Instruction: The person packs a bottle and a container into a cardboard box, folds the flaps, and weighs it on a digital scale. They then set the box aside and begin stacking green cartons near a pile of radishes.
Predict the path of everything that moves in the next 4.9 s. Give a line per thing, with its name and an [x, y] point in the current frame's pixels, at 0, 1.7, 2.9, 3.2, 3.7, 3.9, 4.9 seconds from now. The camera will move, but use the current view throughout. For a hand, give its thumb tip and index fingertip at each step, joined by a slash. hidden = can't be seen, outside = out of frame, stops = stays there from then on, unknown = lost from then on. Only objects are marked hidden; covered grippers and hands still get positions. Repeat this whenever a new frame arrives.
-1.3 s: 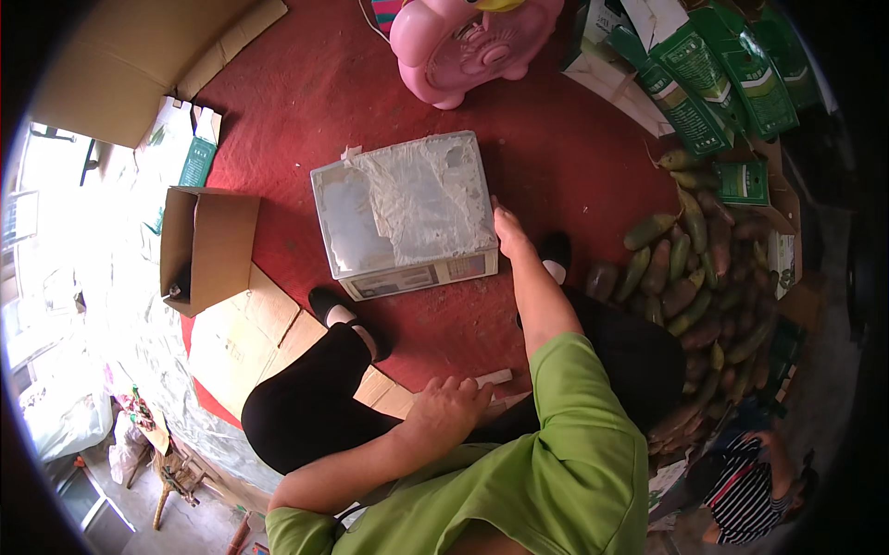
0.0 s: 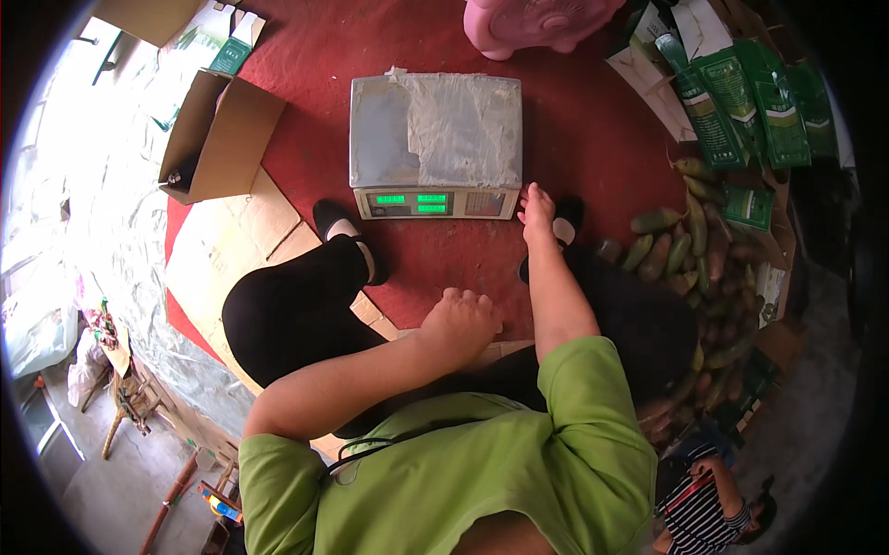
right hand: [531, 182]/[526, 185] [510, 206]/[508, 207] [496, 214]/[494, 215] [495, 215]/[493, 216] [492, 216]/[490, 217] [492, 217]/[490, 217] [480, 223]/[479, 223]

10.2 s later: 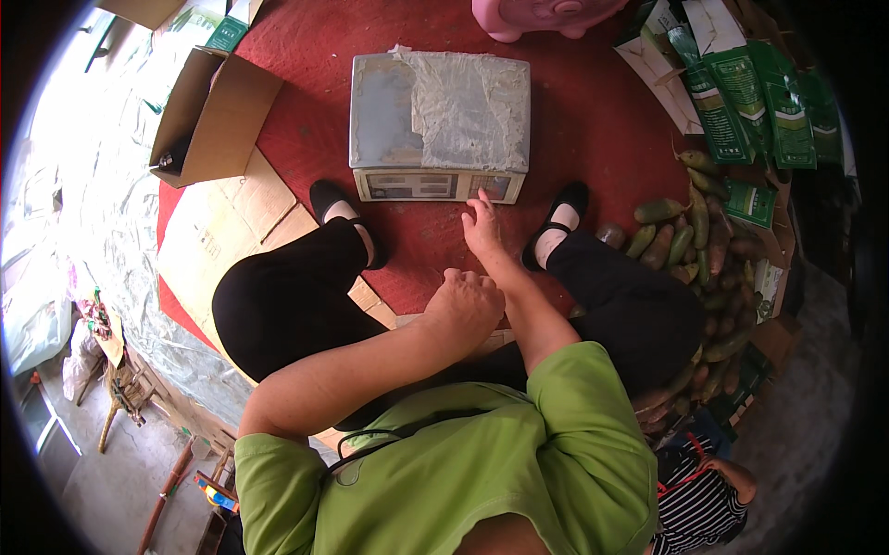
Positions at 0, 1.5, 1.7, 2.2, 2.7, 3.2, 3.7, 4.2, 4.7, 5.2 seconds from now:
left hand: [482, 318]/[486, 299] [482, 319]/[486, 298] [481, 318]/[485, 298] [481, 314]/[486, 297] [480, 310]/[480, 300] [478, 311]/[479, 301] [458, 298]/[466, 283] [428, 151]/[425, 141] [333, 119]/[350, 130] [320, 123]/[345, 133]
right hand: [463, 215]/[468, 204] [465, 223]/[467, 213] [465, 223]/[467, 214] [464, 224]/[466, 216] [464, 225]/[466, 219] [470, 217]/[470, 216] [494, 165]/[501, 173] [541, 141]/[538, 141] [527, 147]/[519, 141] [525, 141]/[514, 138]

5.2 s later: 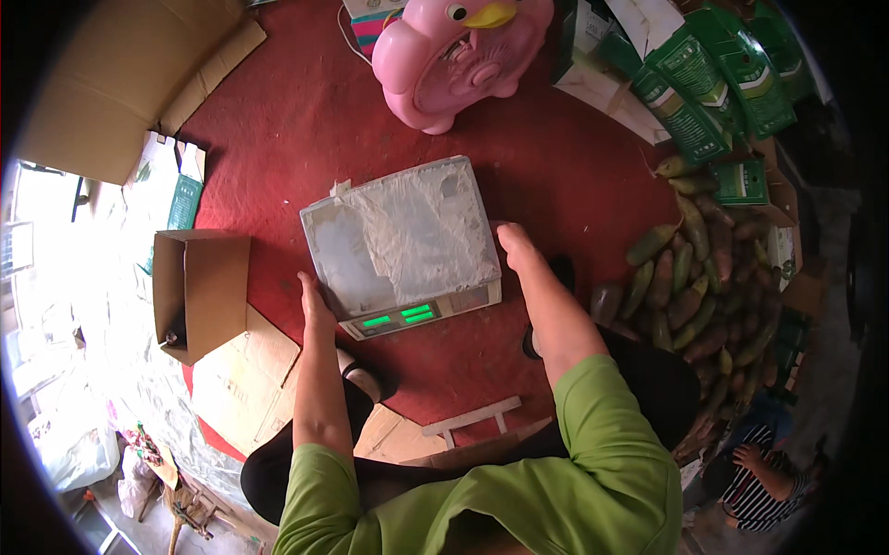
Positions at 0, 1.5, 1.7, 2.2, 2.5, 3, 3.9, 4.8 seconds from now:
left hand: [298, 272]/[326, 270] [316, 279]/[339, 278] [316, 280]/[338, 280] [314, 279]/[336, 282] [313, 278]/[335, 279] [314, 277]/[336, 279] [331, 412]/[331, 367] [322, 473]/[324, 466]
right hand: [498, 229]/[488, 228] [489, 204]/[485, 210] [489, 204]/[485, 211] [490, 208]/[484, 216] [487, 208]/[480, 217] [490, 210]/[489, 216] [588, 394]/[584, 395] [626, 479]/[620, 475]

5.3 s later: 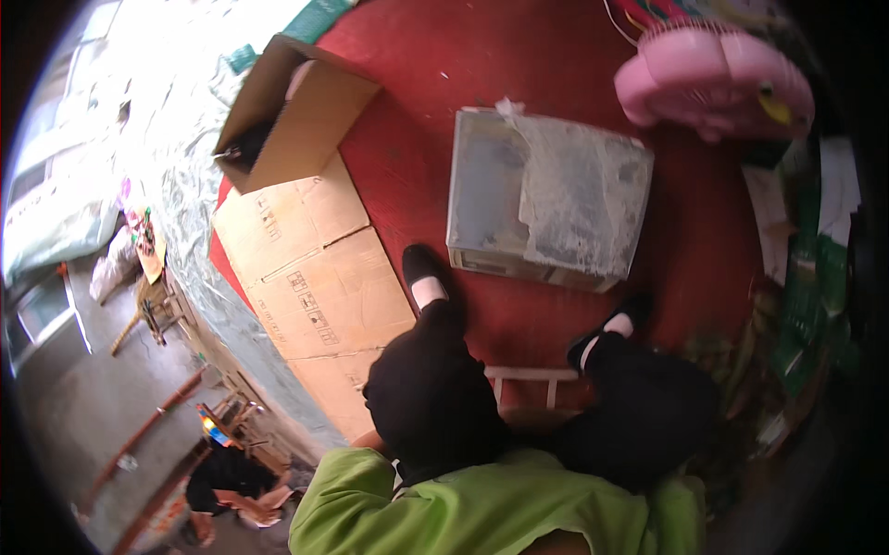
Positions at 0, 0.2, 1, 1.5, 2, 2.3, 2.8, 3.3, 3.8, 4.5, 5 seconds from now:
open brown cardboard box: [292, 112] [292, 112] [292, 106] [297, 102] [431, 33] [496, 14] [508, 18] [494, 18] stops
flattened cardboard sheet with printed symbols: [320, 294] [320, 294] [320, 294] [320, 294] [320, 294] [320, 294] [320, 294] [320, 294] [324, 320] [321, 342] [322, 358]
left hand: [380, 357]/[382, 351] [419, 346]/[421, 341] [251, 165]/[254, 170] [262, 164]/[272, 162] [355, 82]/[357, 80] [412, 49]/[412, 48] [411, 271]/[412, 266] [438, 303]/[434, 303] [438, 293]/[434, 297] [446, 296]/[441, 296] [451, 292]/[449, 295]
right hand: [672, 479]/[670, 473] [701, 405]/[700, 400] [405, 19]/[435, 18] [357, 37]/[366, 31] outside outside outside [646, 31]/[640, 11] [694, 177]/[685, 151] [691, 263]/[684, 241] [689, 262]/[682, 241]

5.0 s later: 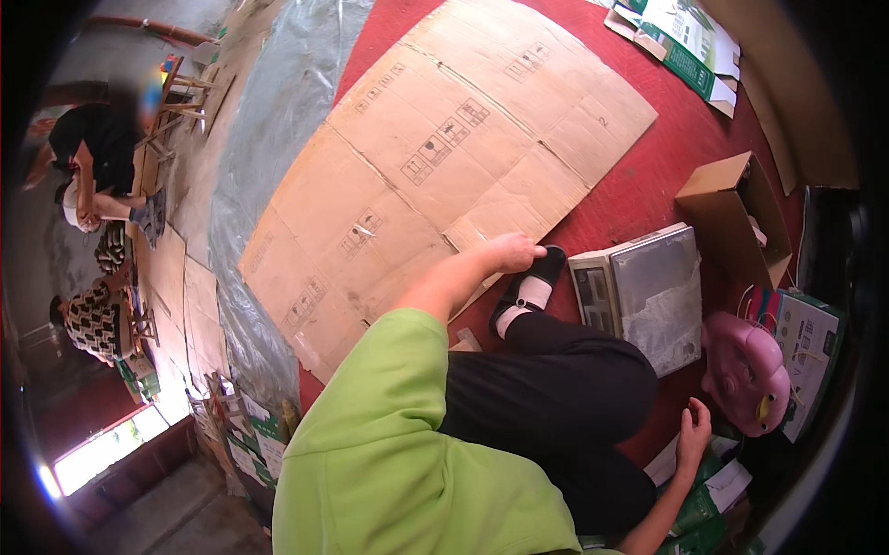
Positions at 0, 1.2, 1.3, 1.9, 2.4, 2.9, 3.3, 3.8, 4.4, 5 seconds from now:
flattened cardboard sheet with printed symbols: [428, 176] [452, 177] [450, 174] [441, 191] [441, 190] [439, 184] [465, 139] stops
left hand: [526, 264]/[518, 263] [520, 271]/[516, 269] [518, 272]/[515, 270] [528, 276]/[523, 276] [533, 281]/[528, 278] [508, 279]/[522, 272] [459, 269]/[467, 259] [497, 250]/[501, 239] [607, 174]/[601, 173] [733, 184]/[715, 173]
right hand: [688, 412]/[693, 400] [680, 409]/[684, 395] [676, 409]/[679, 397] [674, 407]/[676, 395] [676, 405]/[679, 392] [675, 402]/[677, 391] [679, 406]/[683, 394] [673, 396]/[678, 382] [740, 338]/[736, 339] [770, 279]/[770, 285]

